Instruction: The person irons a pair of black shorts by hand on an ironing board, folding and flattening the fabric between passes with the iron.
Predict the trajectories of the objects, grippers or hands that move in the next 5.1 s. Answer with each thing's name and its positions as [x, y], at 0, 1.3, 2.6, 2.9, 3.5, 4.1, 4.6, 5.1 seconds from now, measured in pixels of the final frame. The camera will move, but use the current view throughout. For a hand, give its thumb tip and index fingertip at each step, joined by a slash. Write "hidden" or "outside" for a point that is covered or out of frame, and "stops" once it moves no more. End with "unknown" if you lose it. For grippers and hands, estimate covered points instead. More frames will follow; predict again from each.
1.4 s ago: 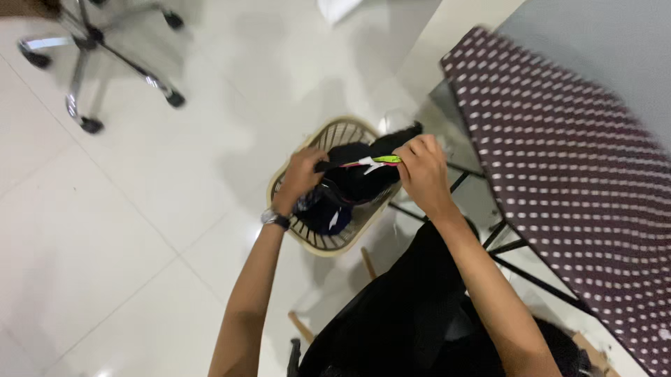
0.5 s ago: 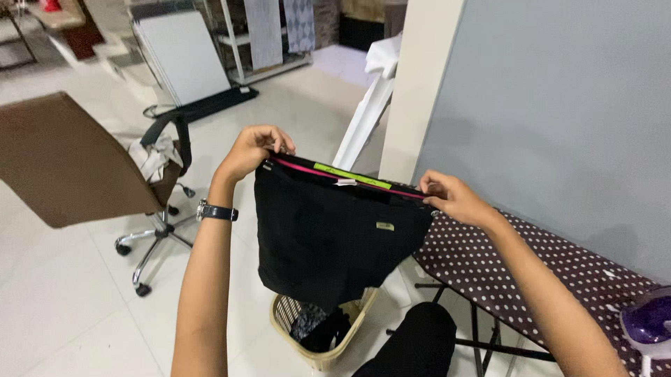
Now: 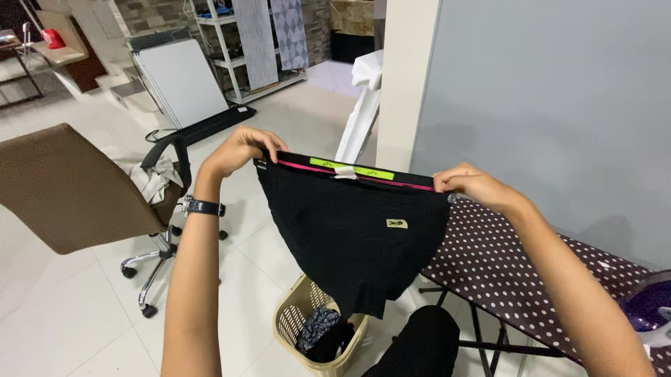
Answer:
black shorts: [354, 230] [540, 248] [522, 228] [532, 240] [519, 234] [534, 234] [530, 229] [517, 225]
left hand: [263, 162]/[274, 162] [430, 151]/[407, 148] [435, 117]/[436, 120] [441, 128]/[456, 135] [457, 158]/[438, 148] [466, 149]/[447, 144] [453, 121]/[460, 95] [442, 124]/[438, 119]
right hand: [444, 187]/[435, 200] outside outside outside/[655, 208] [646, 237]/outside outside outside outside

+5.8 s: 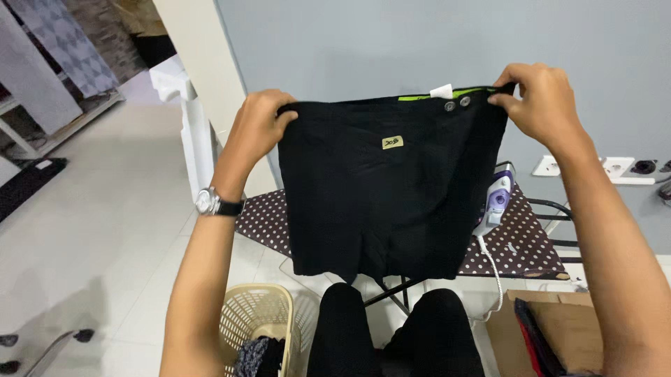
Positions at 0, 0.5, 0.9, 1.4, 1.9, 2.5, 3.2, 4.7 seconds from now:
black shorts: [386, 188] [354, 190] [360, 206] [347, 218] [364, 226] stops
purple and white steam iron: [497, 197] [497, 197] [497, 197] [497, 197] [497, 197] [497, 197] [497, 197] [397, 209]
left hand: [297, 113]/[300, 110] [281, 232]/[265, 201] [299, 271]/[284, 255] [312, 208]/[302, 194] [329, 210]/[318, 197] [344, 210]/[337, 199] [339, 210]/[327, 197] [335, 215]/[325, 200]
right hand: [493, 98]/[497, 90] [332, 85]/[322, 80] [302, 184]/[287, 175] [381, 181]/[397, 168] [406, 212]/[421, 198] [405, 208]/[416, 195] [420, 203]/[425, 186] [386, 199]/[406, 195]

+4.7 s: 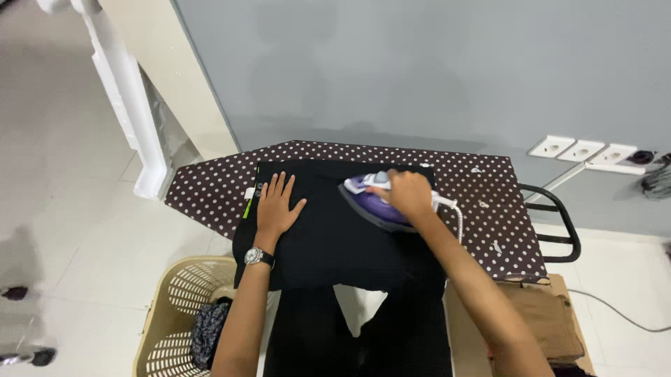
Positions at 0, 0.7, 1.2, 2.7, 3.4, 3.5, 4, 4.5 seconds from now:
purple and white steam iron: [383, 201] [405, 182] [361, 178] [316, 185] [333, 191] [327, 201] [338, 183] [438, 198]
left hand: [307, 198]/[295, 176] [313, 202]/[296, 177] [311, 202]/[292, 176] [265, 198]/[257, 181] [264, 202]/[269, 182] [264, 202]/[269, 184] [261, 202]/[268, 186] [257, 198]/[262, 185]
right hand: [370, 188]/[395, 181] [387, 168]/[416, 165] [345, 170]/[373, 160] [299, 178]/[324, 163] [321, 182]/[348, 168] [313, 196]/[338, 179] [318, 173]/[347, 167] [418, 177]/[452, 182]

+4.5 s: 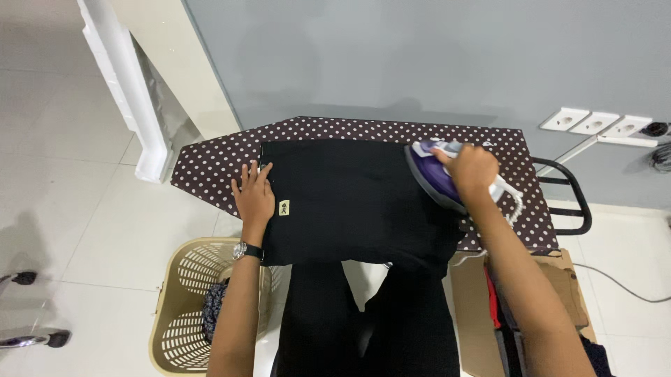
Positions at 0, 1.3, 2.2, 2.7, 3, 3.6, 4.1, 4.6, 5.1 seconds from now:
black shorts: [359, 204] [359, 204] [359, 204] [359, 204] [359, 204] [351, 209] [374, 189] [379, 170] [366, 180]
purple and white steam iron: [449, 176] [354, 195] [484, 173] [517, 156] [517, 160] [526, 157] stops
left hand: [265, 178]/[269, 165] [266, 183]/[270, 168] [267, 182]/[269, 168] [265, 183]/[268, 170] [264, 184]/[250, 159] [279, 170]/[260, 170] [281, 140]/[260, 133] [304, 115]/[279, 116] [329, 180]/[317, 161]
right hand: [429, 154]/[464, 159] [340, 184]/[370, 178] [481, 143]/[514, 157] [500, 176]/[524, 177] [494, 184]/[521, 186] [414, 178]/[434, 175] [481, 134]/[500, 128] [448, 108]/[476, 89] [407, 193]/[425, 171]

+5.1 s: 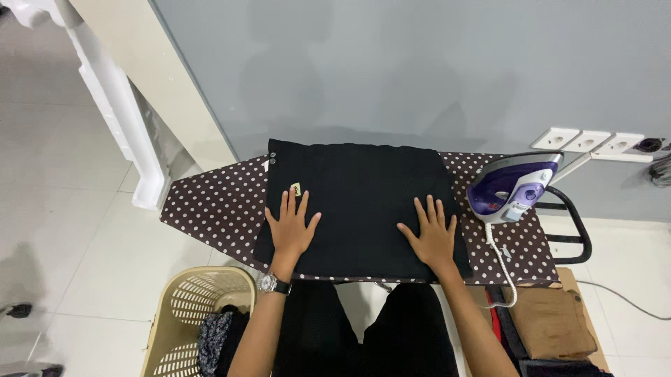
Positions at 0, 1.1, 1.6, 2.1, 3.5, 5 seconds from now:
purple and white steam iron: [512, 188] [455, 214] [426, 178] [428, 209] [358, 184] [341, 196]
left hand: [319, 210]/[307, 191] [338, 224]/[325, 201] [336, 221]/[322, 199] [335, 220]/[316, 199] [329, 222]/[309, 201] [297, 219]/[268, 204]
right hand: [398, 222]/[415, 199] [466, 198]/[486, 198] [426, 157]/[442, 160] [426, 186]/[449, 190] [352, 165]/[372, 163] [332, 180]/[351, 174]

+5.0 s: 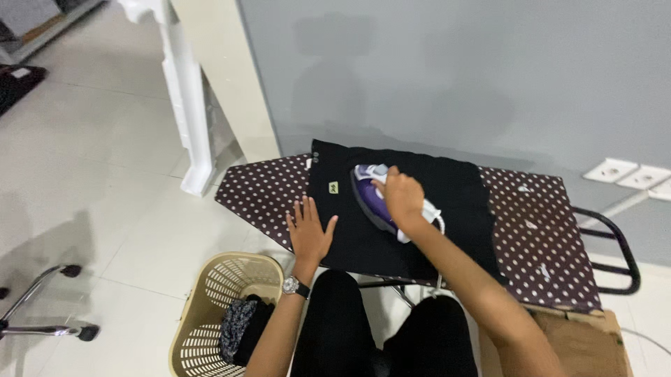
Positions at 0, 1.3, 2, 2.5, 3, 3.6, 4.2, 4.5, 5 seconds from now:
purple and white steam iron: [384, 199] [455, 223] [457, 258] [376, 255] [356, 246] [354, 228] [358, 201] [372, 258] [485, 252]
left hand: [337, 216]/[312, 200] [336, 218]/[311, 200] [308, 222]/[306, 205] [301, 225]/[303, 207] stops
right hand: [375, 184]/[393, 181] [455, 214]/[475, 206] [460, 254]/[476, 240] [379, 250]/[394, 237] [358, 246]/[376, 233] [355, 227]/[372, 211] [348, 184]/[371, 182] [365, 251]/[388, 247] [481, 235]/[511, 243]

